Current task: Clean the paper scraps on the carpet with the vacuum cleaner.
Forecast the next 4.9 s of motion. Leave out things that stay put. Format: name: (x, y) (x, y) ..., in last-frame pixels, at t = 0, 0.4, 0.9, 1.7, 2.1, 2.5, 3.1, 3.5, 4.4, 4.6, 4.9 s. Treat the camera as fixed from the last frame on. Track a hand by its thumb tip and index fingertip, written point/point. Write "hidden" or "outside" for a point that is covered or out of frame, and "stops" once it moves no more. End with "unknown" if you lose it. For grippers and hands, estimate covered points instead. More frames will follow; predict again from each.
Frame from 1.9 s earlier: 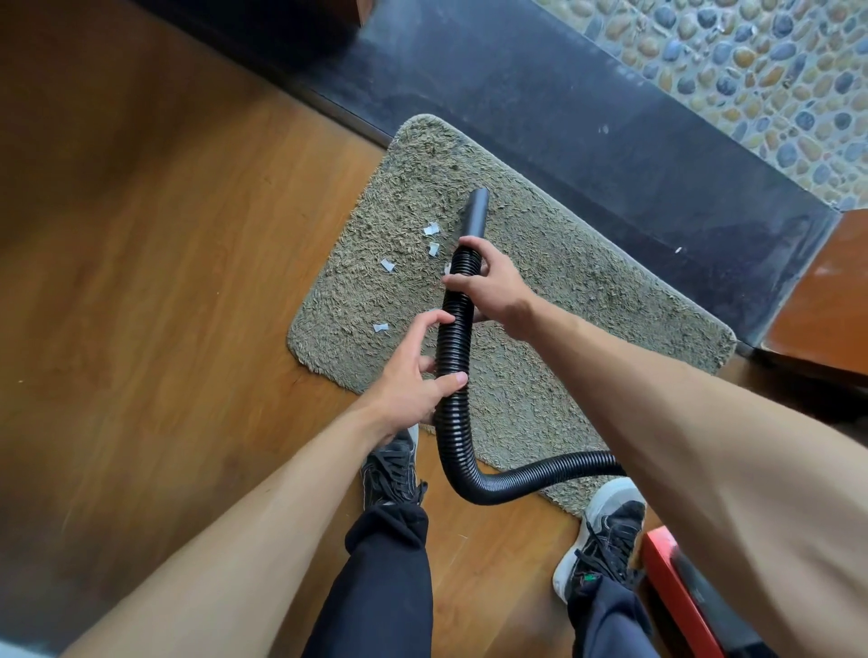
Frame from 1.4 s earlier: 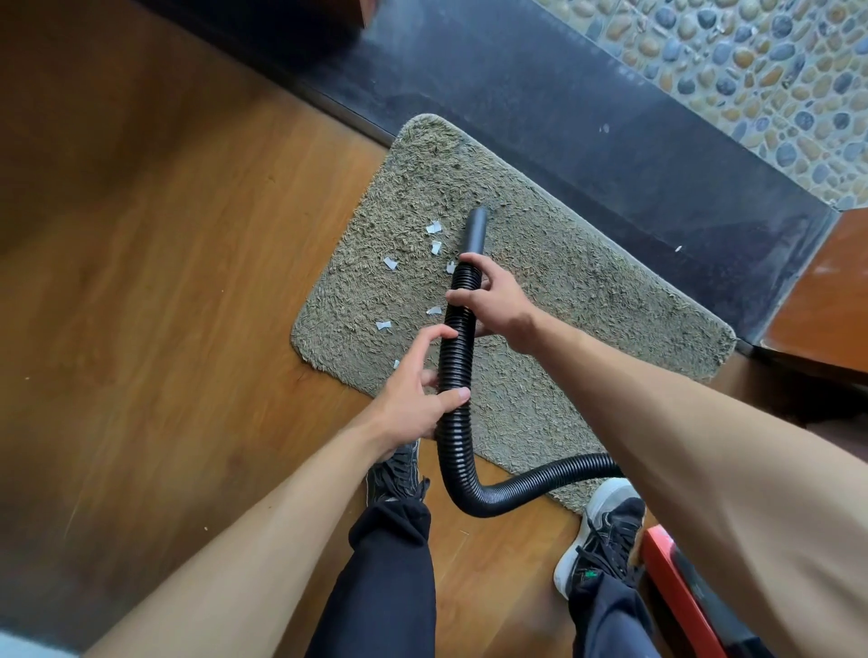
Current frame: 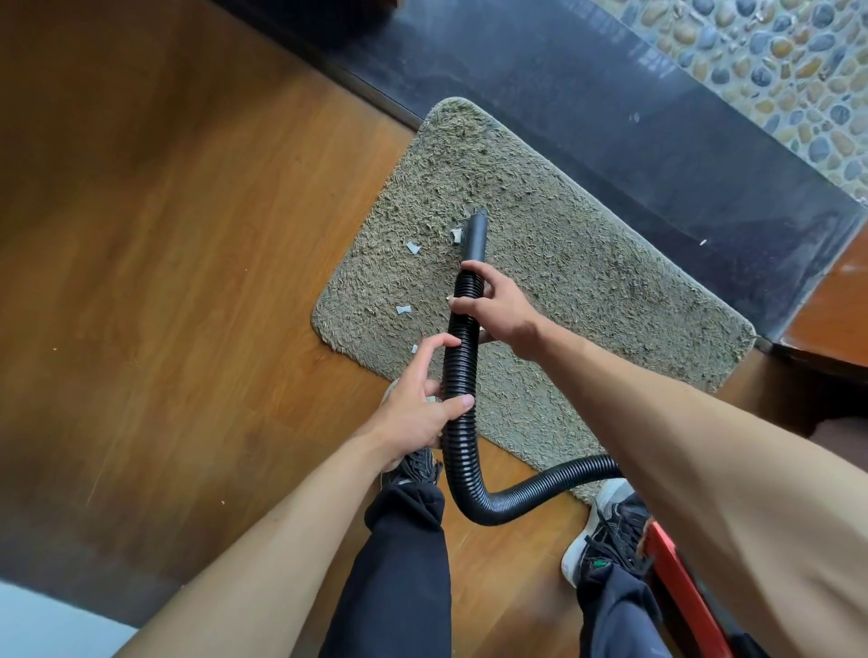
black ribbed vacuum hose: (460, 431) (438, 457) (421, 464) (463, 469) (481, 516) (510, 574) (488, 595) (477, 568) (453, 539) (443, 546) (440, 540)
left hand: (471, 401)/(465, 346) (446, 435)/(437, 379) (428, 438)/(413, 383) (476, 439)/(472, 385) (499, 484)/(499, 431) (530, 542)/(528, 485) (503, 568)/(497, 510) (486, 542)/(482, 487) (458, 510)/(449, 456) (445, 517)/(434, 465) (439, 511)/(427, 462)
right hand: (454, 305)/(460, 267) (421, 335)/(425, 294) (388, 340)/(390, 293) (453, 342)/(460, 302) (476, 382)/(480, 340) (499, 428)/(492, 389) (471, 451)/(467, 411) (461, 429)/(459, 388) (429, 404)/(427, 362) (411, 412)/(405, 369) (402, 409)/(397, 366)

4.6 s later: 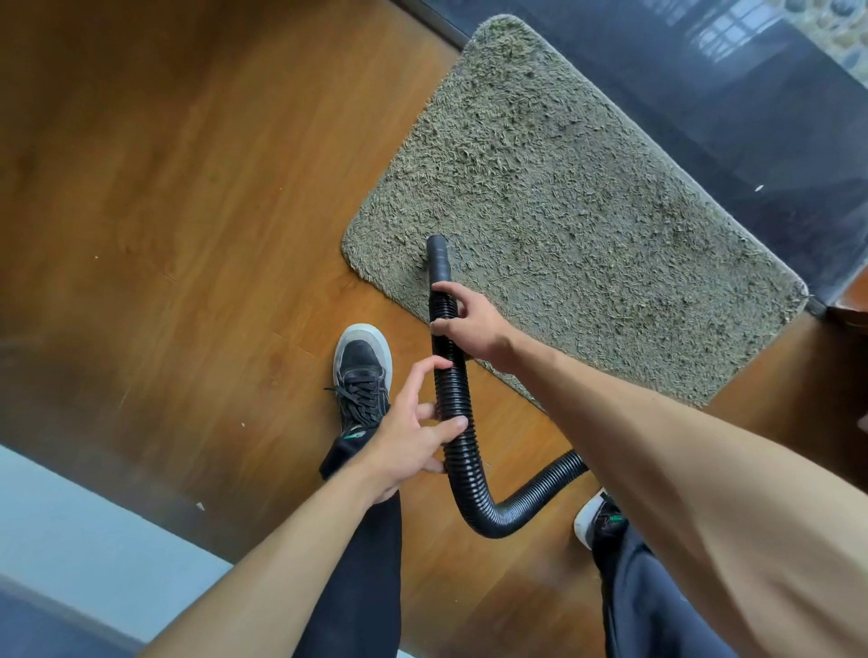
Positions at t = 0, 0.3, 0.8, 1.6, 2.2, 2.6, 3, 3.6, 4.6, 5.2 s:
black ribbed vacuum hose: (461, 454) (458, 449) (461, 444) (439, 457) (434, 494) (417, 492) (431, 481) (477, 420) (700, 521) (632, 545)
left hand: (466, 421)/(459, 368) (460, 414)/(451, 363) (466, 410)/(461, 358) (442, 420)/(439, 368) (443, 459)/(442, 402) (422, 458)/(423, 402) (443, 446)/(447, 389) (499, 385)/(512, 325) (780, 500)/(840, 436) (717, 551)/(804, 500)
right hand: (436, 327)/(434, 286) (428, 323)/(426, 284) (440, 317)/(446, 278) (422, 328)/(424, 290) (434, 363)/(440, 326) (414, 360)/(419, 323) (435, 348)/(444, 310) (499, 283)/(514, 252) (788, 363)/(812, 319) (797, 426)/(841, 394)

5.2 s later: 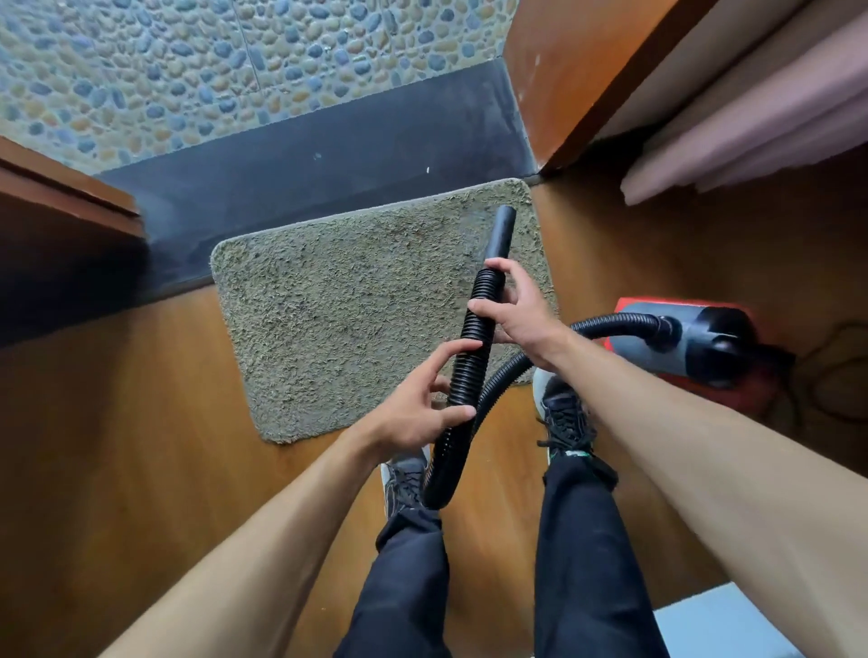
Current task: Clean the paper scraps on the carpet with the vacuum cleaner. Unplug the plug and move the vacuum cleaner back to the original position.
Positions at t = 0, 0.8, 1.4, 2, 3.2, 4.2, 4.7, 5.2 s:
black ribbed vacuum hose: (452, 448) (484, 490) (480, 526) (467, 519) (484, 528) (469, 522) (455, 521) (433, 482)
left hand: (472, 410)/(482, 344) (657, 509)/(716, 466) (750, 560)/(798, 532) (745, 548)/(782, 535) (715, 495)/(721, 472) (707, 505)/(710, 477) (671, 520)/(696, 485) (606, 492)/(636, 469)
right hand: (470, 305)/(481, 266) (696, 407)/(734, 372) (802, 491)/(837, 466) (775, 498)/(792, 481) (741, 409)/(784, 368) (707, 460)/(714, 439) (698, 477)/(714, 443) (648, 468)/(669, 449)

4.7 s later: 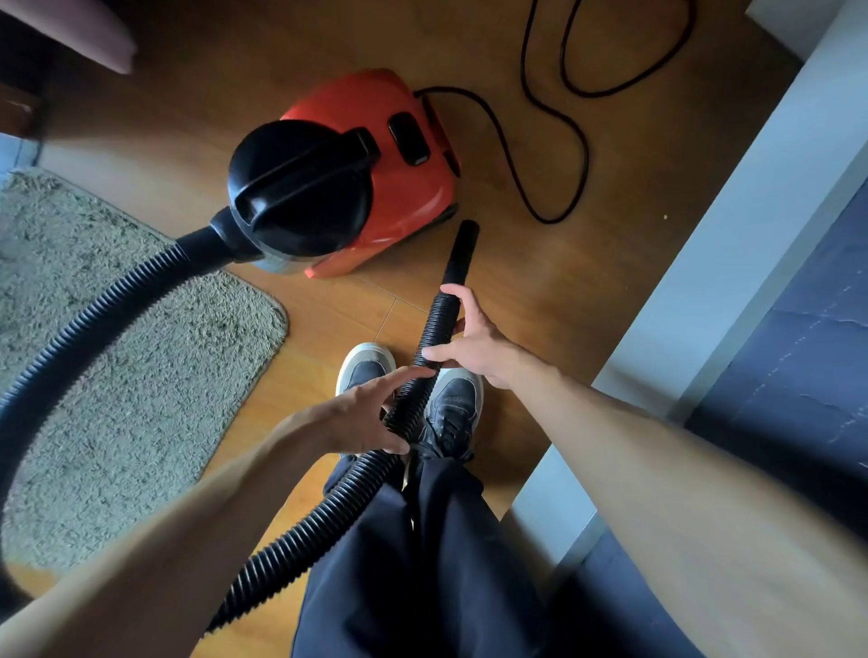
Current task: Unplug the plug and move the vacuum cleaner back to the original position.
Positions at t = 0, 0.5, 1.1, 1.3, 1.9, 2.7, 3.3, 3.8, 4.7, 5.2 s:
black ribbed vacuum hose: (309, 540) (278, 512) (259, 561) (610, 166) stops
left hand: (406, 447)/(432, 370) (358, 447)/(394, 384) (367, 406)/(377, 342) (356, 367)/(354, 285) unknown
right hand: (428, 358)/(440, 291) (400, 376)/(423, 326) (420, 370)/(434, 326) (436, 346)/(462, 298) unknown

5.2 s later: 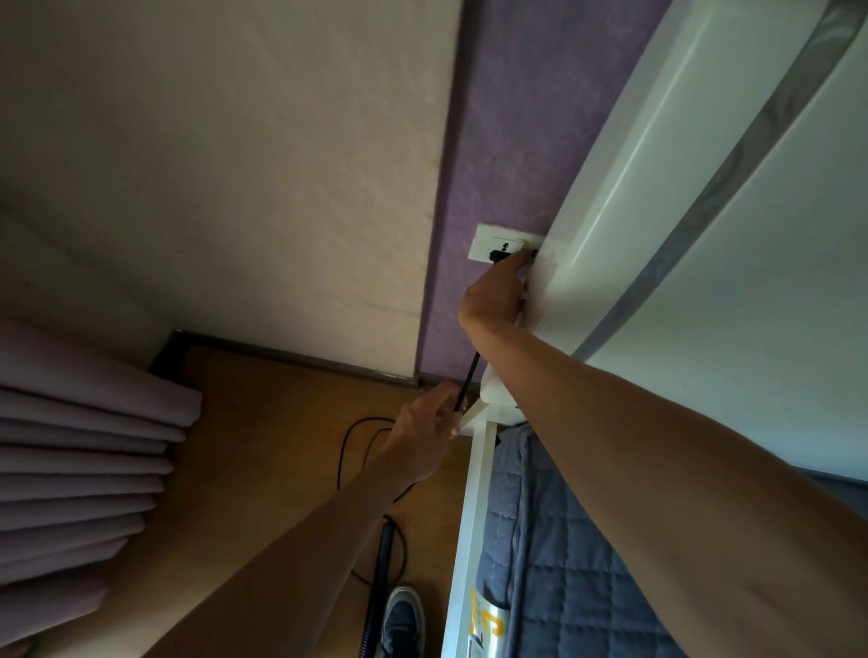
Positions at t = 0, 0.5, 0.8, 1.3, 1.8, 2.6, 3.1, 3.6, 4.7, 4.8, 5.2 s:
black ribbed vacuum hose: (377, 590) (377, 590) (377, 590) (377, 590) (377, 590) (377, 590) (377, 590) (377, 590) outside outside outside
red and black vacuum cleaner: (224, 647) (224, 647) (224, 647) (224, 647) (224, 647) (224, 647) (224, 647) (224, 647) outside outside outside
black power cord with plug: (499, 258) (484, 288) (387, 272) (88, 376) outside outside outside outside outside outside outside
left hand: (455, 410)/(461, 407) (447, 443)/(452, 447) (389, 440)/(397, 443) (225, 523)/(219, 524) outside outside outside (260, 649)/(251, 647) outside outside outside

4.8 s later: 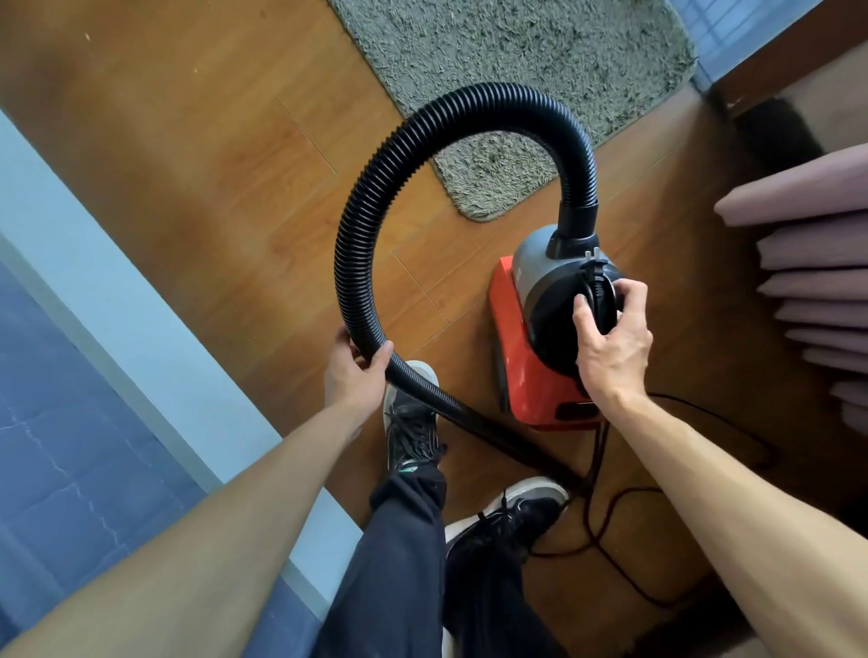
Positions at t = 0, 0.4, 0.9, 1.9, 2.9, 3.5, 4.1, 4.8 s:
black ribbed vacuum hose: (361, 217) (308, 35) hidden hidden hidden hidden hidden hidden
red and black vacuum cleaner: (559, 330) (586, 290) hidden hidden hidden hidden hidden hidden
black power cord with plug: (594, 273) (654, 176) hidden hidden hidden hidden hidden hidden
left hand: (387, 341)/(365, 326) (374, 221)/(348, 219) unknown
right hand: (580, 294)/(602, 289) (641, 201)/(664, 213) unknown

